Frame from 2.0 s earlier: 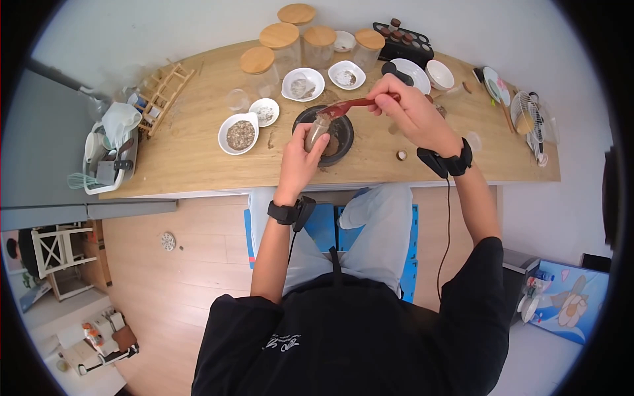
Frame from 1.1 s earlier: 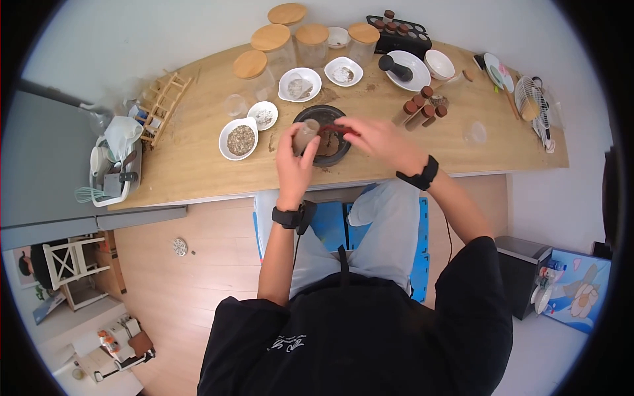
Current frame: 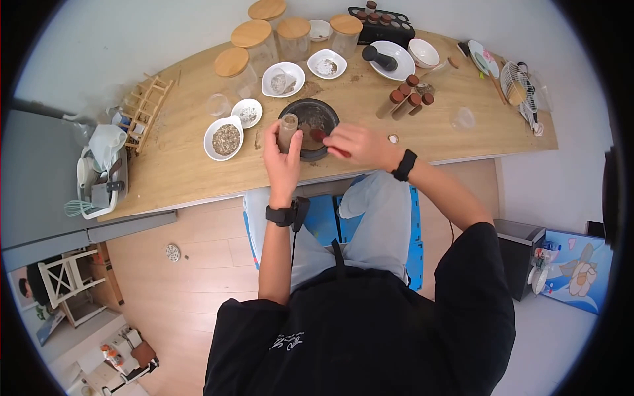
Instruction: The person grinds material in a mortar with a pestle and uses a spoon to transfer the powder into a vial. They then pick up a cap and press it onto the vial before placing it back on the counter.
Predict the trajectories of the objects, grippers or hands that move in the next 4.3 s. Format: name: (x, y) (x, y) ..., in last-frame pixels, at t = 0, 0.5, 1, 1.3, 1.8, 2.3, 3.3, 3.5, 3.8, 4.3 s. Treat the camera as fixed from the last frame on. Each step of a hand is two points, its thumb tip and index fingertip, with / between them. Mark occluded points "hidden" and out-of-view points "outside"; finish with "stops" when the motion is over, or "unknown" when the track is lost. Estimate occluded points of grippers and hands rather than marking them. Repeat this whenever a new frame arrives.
small glass vial of brown powder: (287, 133) (275, 132) (274, 134) (274, 136) (298, 129) (298, 130) (277, 130) (268, 129) (276, 124) (283, 126)
red spoon: (330, 145) (327, 140) (325, 127) (332, 124) (346, 98) (342, 114) (462, 45) (448, 55) (436, 58) (431, 59)
right hand: (332, 147)/(330, 140) (329, 138)/(326, 142) (334, 112)/(327, 123) (347, 107)/(337, 119) (364, 79)/(352, 93) (344, 121)/(340, 110) (467, 38)/(461, 44) (450, 48)/(445, 53) (451, 52)/(444, 58) (482, 110)/(475, 122)

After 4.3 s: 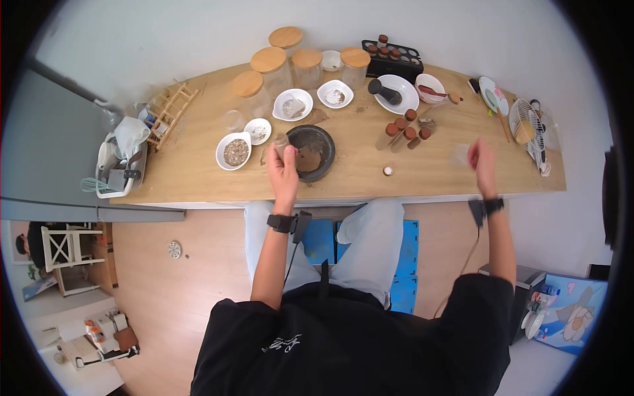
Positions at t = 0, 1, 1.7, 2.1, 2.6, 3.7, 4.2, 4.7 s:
small glass vial of brown powder: (281, 148) (293, 148) (291, 149) (285, 152) (283, 150) (278, 145) (280, 145) (298, 146)
small brown vial cap: (387, 171) (387, 171) (387, 171) (387, 171) (387, 171) (387, 171) (388, 171) (356, 154)
black rectangular plastic device: hidden hidden (413, 290) (375, 181) (368, 174) (429, 168) (423, 169) (423, 169)
left hand: (289, 146)/(291, 144) (301, 150)/(299, 142) (298, 150)/(295, 140) (294, 151)/(290, 144) (294, 150)/(290, 140) (286, 145)/(285, 137) (289, 144)/(288, 140) (304, 147)/(299, 136)
right hand: (477, 146)/(469, 158) (382, 367)/(385, 366) (422, 285)/(424, 289) (390, 193)/(383, 209) (382, 183)/(379, 202) (441, 175)/(435, 192) (385, 170)/(395, 165) (323, 114)/(323, 117)

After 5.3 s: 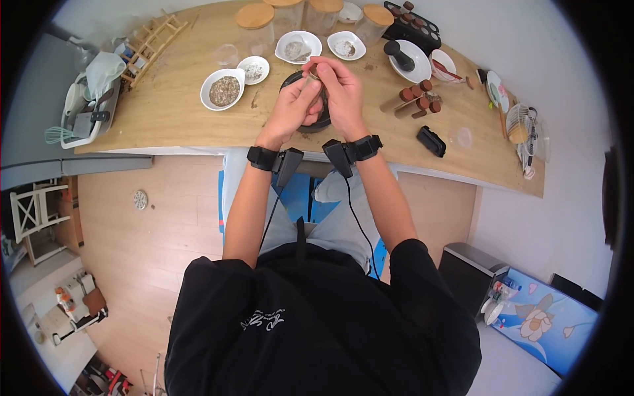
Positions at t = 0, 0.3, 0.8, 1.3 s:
left hand: (316, 81)/(321, 90) (310, 82)/(319, 97) (325, 95)/(320, 100) (329, 96)/(320, 84)
right hand: (321, 66)/(312, 60) (319, 69)/(302, 64) (325, 83)/(319, 67) (329, 75)/(331, 73)

